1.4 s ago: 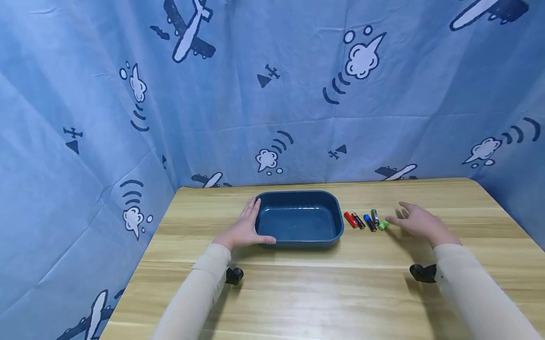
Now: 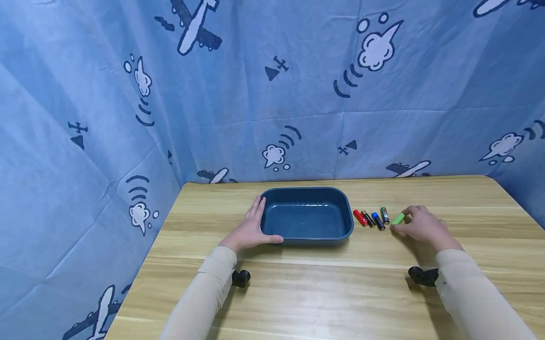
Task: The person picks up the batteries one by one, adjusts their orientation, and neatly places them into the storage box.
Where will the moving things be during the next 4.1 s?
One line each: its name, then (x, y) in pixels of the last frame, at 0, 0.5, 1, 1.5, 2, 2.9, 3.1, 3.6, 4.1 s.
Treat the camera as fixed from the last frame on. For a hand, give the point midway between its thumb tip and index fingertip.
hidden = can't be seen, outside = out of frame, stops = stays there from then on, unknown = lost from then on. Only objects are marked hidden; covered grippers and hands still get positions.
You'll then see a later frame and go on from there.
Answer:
light green battery: (399, 219) (400, 203) (390, 195) (377, 193) (370, 189) (344, 186) (339, 185) (327, 182) (314, 179)
right hand: (405, 221) (406, 203) (398, 194) (385, 191) (377, 187) (352, 184) (347, 184) (336, 180) (323, 178)

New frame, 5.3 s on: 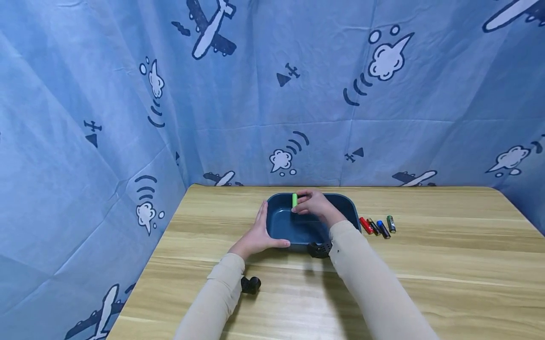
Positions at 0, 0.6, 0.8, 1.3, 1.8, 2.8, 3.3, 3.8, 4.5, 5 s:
light green battery: (295, 201) (287, 208) (285, 209) (281, 214) (278, 219) (274, 221) stops
right hand: (303, 202) (294, 209) (293, 210) (289, 215) (286, 220) (285, 222) (290, 214) (355, 177) (402, 216) (398, 221)

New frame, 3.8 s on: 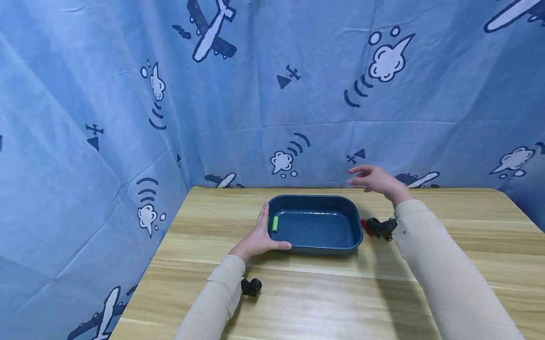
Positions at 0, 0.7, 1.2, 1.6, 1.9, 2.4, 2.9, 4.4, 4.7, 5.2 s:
green and silver battery: (393, 226) (393, 226) (393, 226) (394, 225) (393, 225) (396, 214) (385, 201) (343, 199) (334, 199) (320, 200)
right hand: (356, 178) (404, 218) (400, 223) (399, 225) (398, 226) (401, 215) (390, 202) (350, 200) (341, 200) (328, 201)

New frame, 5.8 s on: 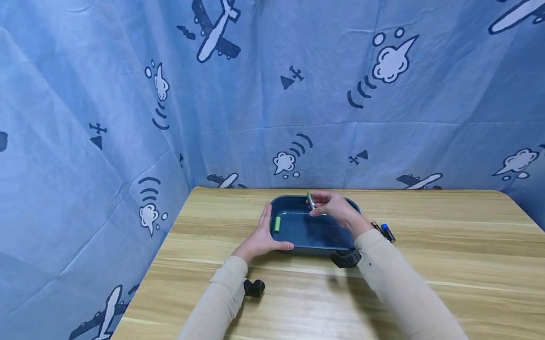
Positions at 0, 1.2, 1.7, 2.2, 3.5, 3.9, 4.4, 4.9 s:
green and silver battery: (311, 202) (294, 210) (291, 218) (284, 222) stops
right hand: (318, 203) (301, 211) (297, 220) (291, 225) (293, 220) (337, 181) (392, 216) (391, 233)

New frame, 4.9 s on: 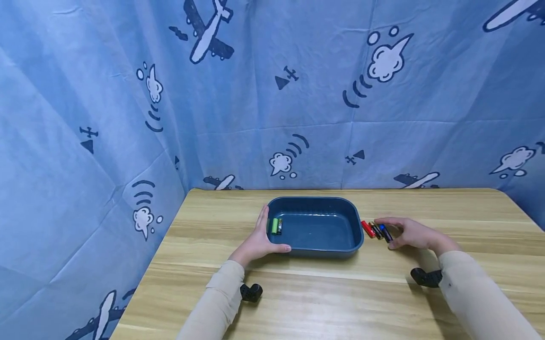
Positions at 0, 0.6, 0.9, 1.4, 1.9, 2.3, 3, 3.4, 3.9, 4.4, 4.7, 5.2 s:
blue and black battery: (386, 233) (386, 233) (387, 231) (384, 216) (373, 203) (360, 199) (335, 194) (326, 192) (318, 192) (310, 198) (306, 204) (298, 210)
right hand: (389, 234) (388, 234) (391, 232) (389, 216) (378, 204) (366, 200) (341, 194) (332, 192) (324, 191) (317, 199) (313, 205) (305, 211)

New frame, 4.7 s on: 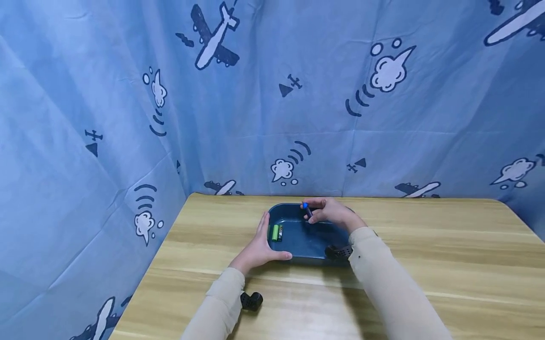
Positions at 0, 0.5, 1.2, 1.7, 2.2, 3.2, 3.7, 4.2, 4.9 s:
blue and black battery: (307, 211) (299, 216) (292, 224) (291, 226) (286, 229) stops
right hand: (314, 212) (306, 217) (298, 225) (297, 227) (293, 232) (291, 233) (291, 234) (298, 218) (379, 221)

